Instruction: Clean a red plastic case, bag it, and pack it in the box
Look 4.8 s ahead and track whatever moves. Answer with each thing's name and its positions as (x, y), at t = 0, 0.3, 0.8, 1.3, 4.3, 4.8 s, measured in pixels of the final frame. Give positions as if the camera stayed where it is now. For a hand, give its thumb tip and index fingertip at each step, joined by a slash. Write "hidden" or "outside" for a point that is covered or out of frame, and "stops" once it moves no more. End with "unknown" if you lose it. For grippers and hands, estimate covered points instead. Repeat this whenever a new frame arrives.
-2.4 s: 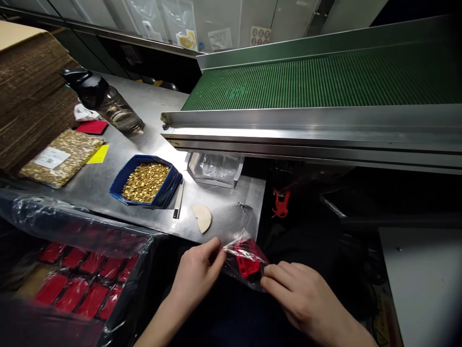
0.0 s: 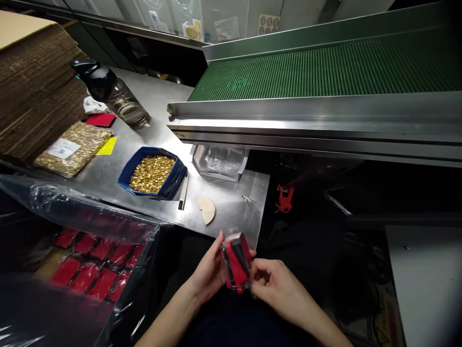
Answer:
red plastic case: (237, 262) (250, 272) (249, 255) (238, 276) (31, 250) (17, 249)
clear plastic bag: (237, 260) (250, 273) (250, 259) (239, 276) (31, 250) (17, 249)
left hand: (227, 232)/(247, 252) (254, 278)/(256, 248) (251, 272)/(256, 241) (238, 245)/(247, 234) (33, 240)/(23, 251) outside
right hand: (250, 288)/(248, 292) (246, 250)/(248, 253) (254, 273)/(254, 274) (246, 261)/(247, 262) unknown

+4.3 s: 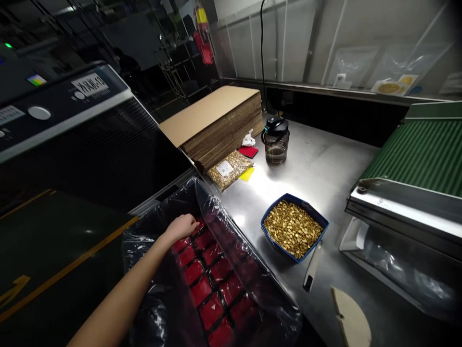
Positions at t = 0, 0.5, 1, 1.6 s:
brown cardboard sheet: (208, 112) (205, 109) (188, 172) (187, 322)
left hand: (199, 219)/(192, 223) (185, 145)/(184, 142) (193, 233)/(203, 204) (174, 276)/(166, 247)

